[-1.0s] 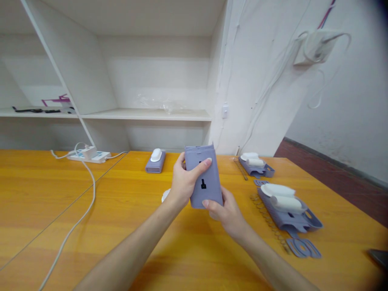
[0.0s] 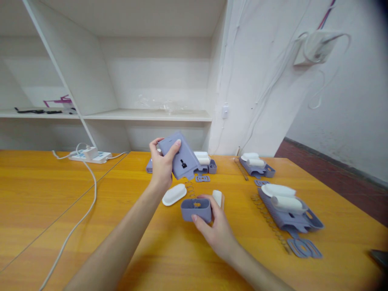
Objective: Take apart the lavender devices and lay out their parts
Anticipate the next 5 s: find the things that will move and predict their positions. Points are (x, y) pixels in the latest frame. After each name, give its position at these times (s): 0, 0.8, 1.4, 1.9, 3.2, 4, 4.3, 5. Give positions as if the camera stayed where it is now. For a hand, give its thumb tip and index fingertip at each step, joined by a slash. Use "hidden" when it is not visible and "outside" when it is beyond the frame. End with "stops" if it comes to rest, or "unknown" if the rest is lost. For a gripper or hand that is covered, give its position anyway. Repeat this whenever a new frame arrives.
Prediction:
lavender device body: (179, 156) (175, 178) (173, 187) (169, 181) hidden (162, 186) stops
lavender end cap: (196, 210) (212, 180) (213, 178) (213, 178) (217, 181) (212, 182) (210, 184) (204, 188)
lavender slotted plate: hidden (203, 148) (194, 150) (191, 164) hidden hidden hidden (188, 184)
wire spring: (190, 191) (206, 161) (206, 160) (202, 163) hidden hidden hidden (186, 157)
left hand: (178, 142)/(163, 140) (182, 166)/(173, 163) (182, 172)/(180, 178) (176, 174)/(170, 176) (201, 186)/(200, 174) (203, 181)/(198, 188) (205, 187)/(205, 187) (193, 158)/(195, 162)
right hand: (195, 216)/(199, 199) (210, 179)/(216, 170) (209, 180)/(216, 168) (213, 177)/(218, 168) (220, 171)/(216, 177) (213, 181)/(211, 171) (211, 178)/(208, 172) (204, 185)/(207, 174)

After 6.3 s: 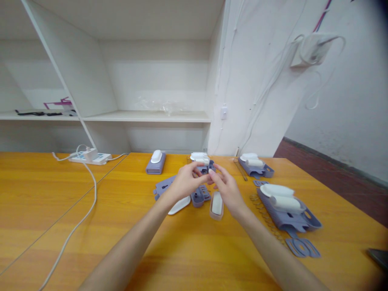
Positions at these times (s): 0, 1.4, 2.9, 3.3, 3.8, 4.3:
lavender device body: (165, 188) (138, 196) (143, 202) stops
white oval brush: (179, 205) (179, 205) (158, 182) (146, 181) (153, 183) (147, 183)
wire spring: (207, 160) (223, 173) (230, 189) (231, 190) (230, 191) (231, 188)
left hand: (211, 175)/(207, 168) (178, 207)/(171, 193) (161, 188)/(167, 173) (182, 191)/(183, 176) (161, 187)/(156, 175) (222, 223)/(231, 198)
right hand: (211, 172)/(212, 164) (217, 176)/(216, 169) (231, 176)/(235, 164) (231, 179)/(237, 168) stops

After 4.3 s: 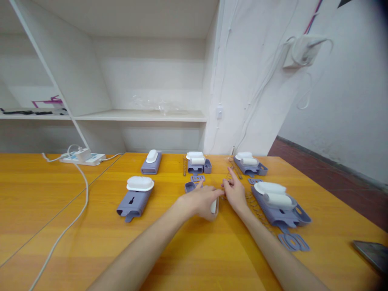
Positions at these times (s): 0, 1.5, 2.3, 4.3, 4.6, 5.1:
lavender end cap: (190, 188) (193, 192) (107, 191) (116, 196) stops
white roller in clear cover: (214, 206) (138, 194) stops
lavender slotted plate: (201, 190) (201, 190) hidden hidden (125, 230) (128, 228)
wire spring: (226, 186) (225, 189) (152, 205) stops
left hand: (216, 221)/(225, 196) (198, 208)/(195, 199) (108, 199)/(108, 202) unknown
right hand: (225, 179)/(230, 168) (224, 178)/(229, 168) (192, 198)/(195, 177) (199, 197)/(194, 193) stops

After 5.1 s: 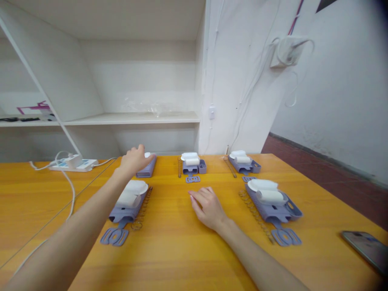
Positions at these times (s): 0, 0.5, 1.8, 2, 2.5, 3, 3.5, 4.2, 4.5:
lavender device body: (146, 168) (149, 166) (193, 221) (190, 218) (183, 198) (187, 205) (190, 207) (188, 195) (186, 192)
white oval brush: (147, 156) (147, 157) (190, 210) (186, 208) (178, 190) (183, 196) (186, 197) (183, 188) (181, 185)
clear plastic cover: hidden hidden (207, 220) (205, 216) (207, 207) (203, 212) stops
white lint roller: hidden hidden hidden (207, 214) (200, 191) (206, 206) (208, 207) (213, 195) (208, 205)
left hand: (154, 156)/(143, 151) (153, 168)/(142, 157) (187, 237)/(186, 195) (187, 235)/(182, 194) (179, 213)/(172, 177) (182, 219)/(182, 176) (185, 223)/(183, 175) (186, 211)/(178, 172) (187, 208)/(177, 171)
right hand: (193, 198)/(188, 195) (193, 199)/(187, 195) (205, 236)/(194, 203) (207, 228)/(199, 198) (205, 218)/(207, 195) (201, 220)/(208, 203) (202, 221)/(213, 204) (212, 203)/(222, 196) (211, 205)/(211, 181)

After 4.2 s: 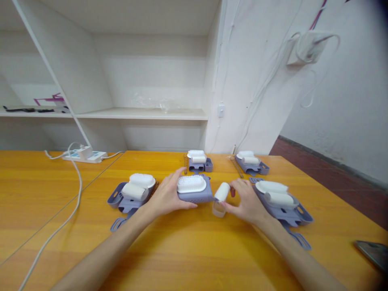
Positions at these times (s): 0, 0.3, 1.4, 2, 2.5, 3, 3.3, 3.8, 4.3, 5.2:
lavender device body: (195, 192) (193, 189) (201, 191) (202, 191) (203, 186) (205, 181) (218, 176) (213, 182) (203, 165) (195, 172)
white oval brush: (192, 184) (189, 181) (191, 177) (189, 177) (191, 178) (177, 167) (185, 188) (184, 198) stops
white lint roller: (222, 192) (216, 203) stops
lavender end cap: hidden hidden hidden hidden hidden (185, 185) (197, 182) (207, 205) (205, 187) (202, 194)
left hand: (194, 206)/(187, 168) (195, 204)/(186, 167) (202, 182)/(195, 168) (202, 180)/(195, 173) (199, 187)/(196, 173) (184, 168)/(178, 167) (190, 188)/(184, 184) (205, 168)/(213, 176) (204, 163)/(197, 160) (197, 153)/(187, 150)
right hand: (220, 201)/(230, 195) (219, 203)/(219, 179) (195, 198)/(205, 177) (195, 198)/(207, 176) (201, 197)/(209, 172) (215, 192)/(219, 165) (227, 177)/(231, 156) (228, 167)/(220, 159) (205, 187)/(201, 178) (199, 195)/(198, 190)

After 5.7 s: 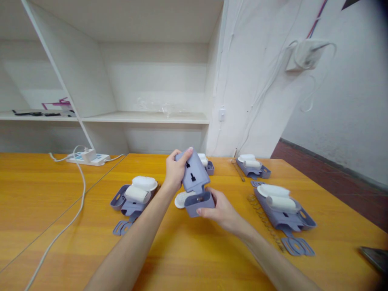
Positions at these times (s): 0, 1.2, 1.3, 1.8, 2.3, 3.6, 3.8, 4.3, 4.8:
lavender device body: (193, 171) (193, 225) stops
lavender end cap: (200, 205) (229, 176) (227, 177) (221, 188) (227, 186) (200, 189) stops
lavender slotted plate: hidden hidden (209, 158) (178, 181) (179, 182) (205, 183) (212, 182) (216, 194) (209, 182)
wire spring: hidden (219, 168) (218, 166) (211, 184) (215, 182) (186, 156) (190, 154) (182, 153) hidden
left hand: (192, 151)/(185, 160) (220, 221)/(206, 201) (219, 214)/(204, 199) (207, 189)/(207, 188) (207, 186)/(209, 184) (199, 158)/(192, 158) (213, 174)/(203, 161) (198, 163)/(192, 172) unknown
right hand: (196, 209)/(194, 198) (232, 171)/(235, 169) (230, 172)/(231, 172) (220, 178)/(221, 185) (226, 175)/(222, 179) (213, 177)/(207, 173) (217, 174)/(209, 178) (215, 178)/(221, 165) (216, 181)/(215, 175)

